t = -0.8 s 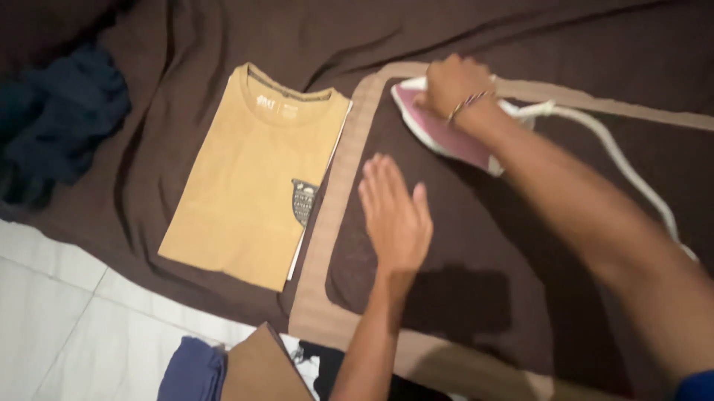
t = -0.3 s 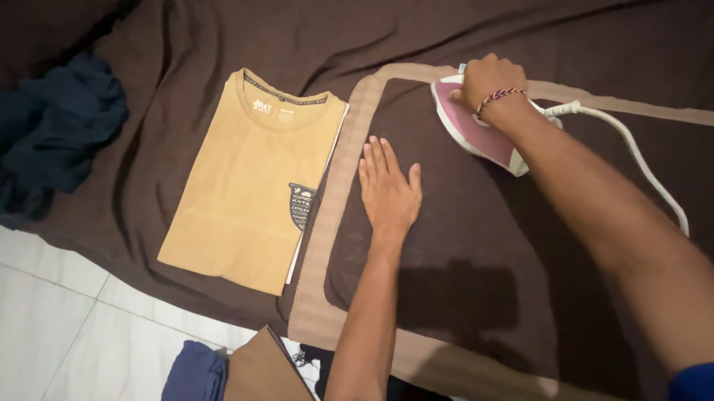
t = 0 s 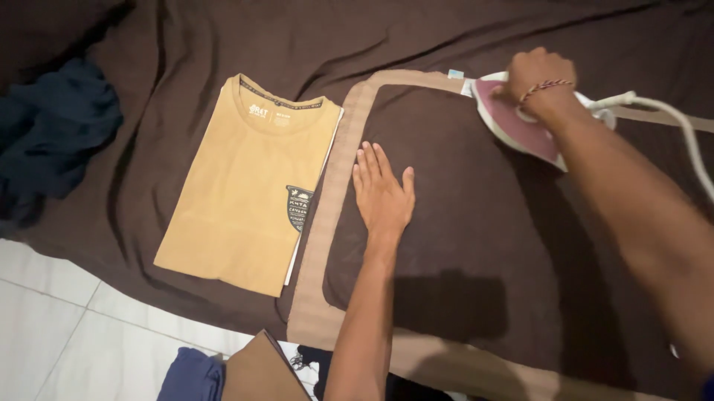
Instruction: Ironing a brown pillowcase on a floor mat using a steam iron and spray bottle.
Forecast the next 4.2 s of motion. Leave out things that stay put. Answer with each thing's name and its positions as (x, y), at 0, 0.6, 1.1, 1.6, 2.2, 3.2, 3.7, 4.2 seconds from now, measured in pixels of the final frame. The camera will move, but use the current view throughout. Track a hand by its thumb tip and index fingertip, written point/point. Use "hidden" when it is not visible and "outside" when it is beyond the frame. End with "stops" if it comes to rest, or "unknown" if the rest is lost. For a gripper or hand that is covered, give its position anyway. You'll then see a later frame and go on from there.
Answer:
pink and white steam iron: (533, 120) (518, 123) (491, 157) (492, 185) (459, 240) (395, 292) (385, 317) (432, 292)
left hand: (409, 168)/(372, 145) (406, 168)/(370, 145) (403, 191)/(370, 166) (362, 249)/(332, 223) (336, 271)/(329, 245) (281, 347)/(277, 317) (260, 366)/(259, 334) (276, 336)/(276, 302)
right hand: (488, 97)/(521, 89) (480, 107)/(507, 91) (451, 142)/(476, 120) (449, 164)/(474, 148) (410, 237)/(426, 215) (351, 294)/(366, 270) (343, 327)/(354, 300) (386, 294)/(399, 270)

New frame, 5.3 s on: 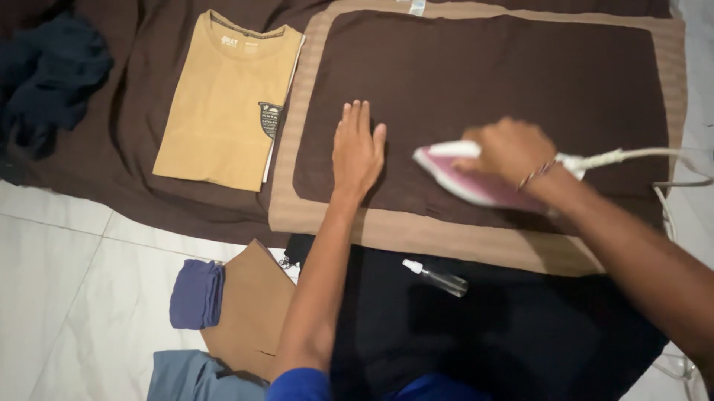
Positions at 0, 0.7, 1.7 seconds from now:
pink and white steam iron: (496, 176) (501, 200) (518, 215)
left hand: (377, 124)/(360, 102) (381, 148)/(363, 125) (384, 163)/(379, 147)
right hand: (455, 170)/(468, 148) (458, 212)/(459, 189) (473, 233)/(472, 209)

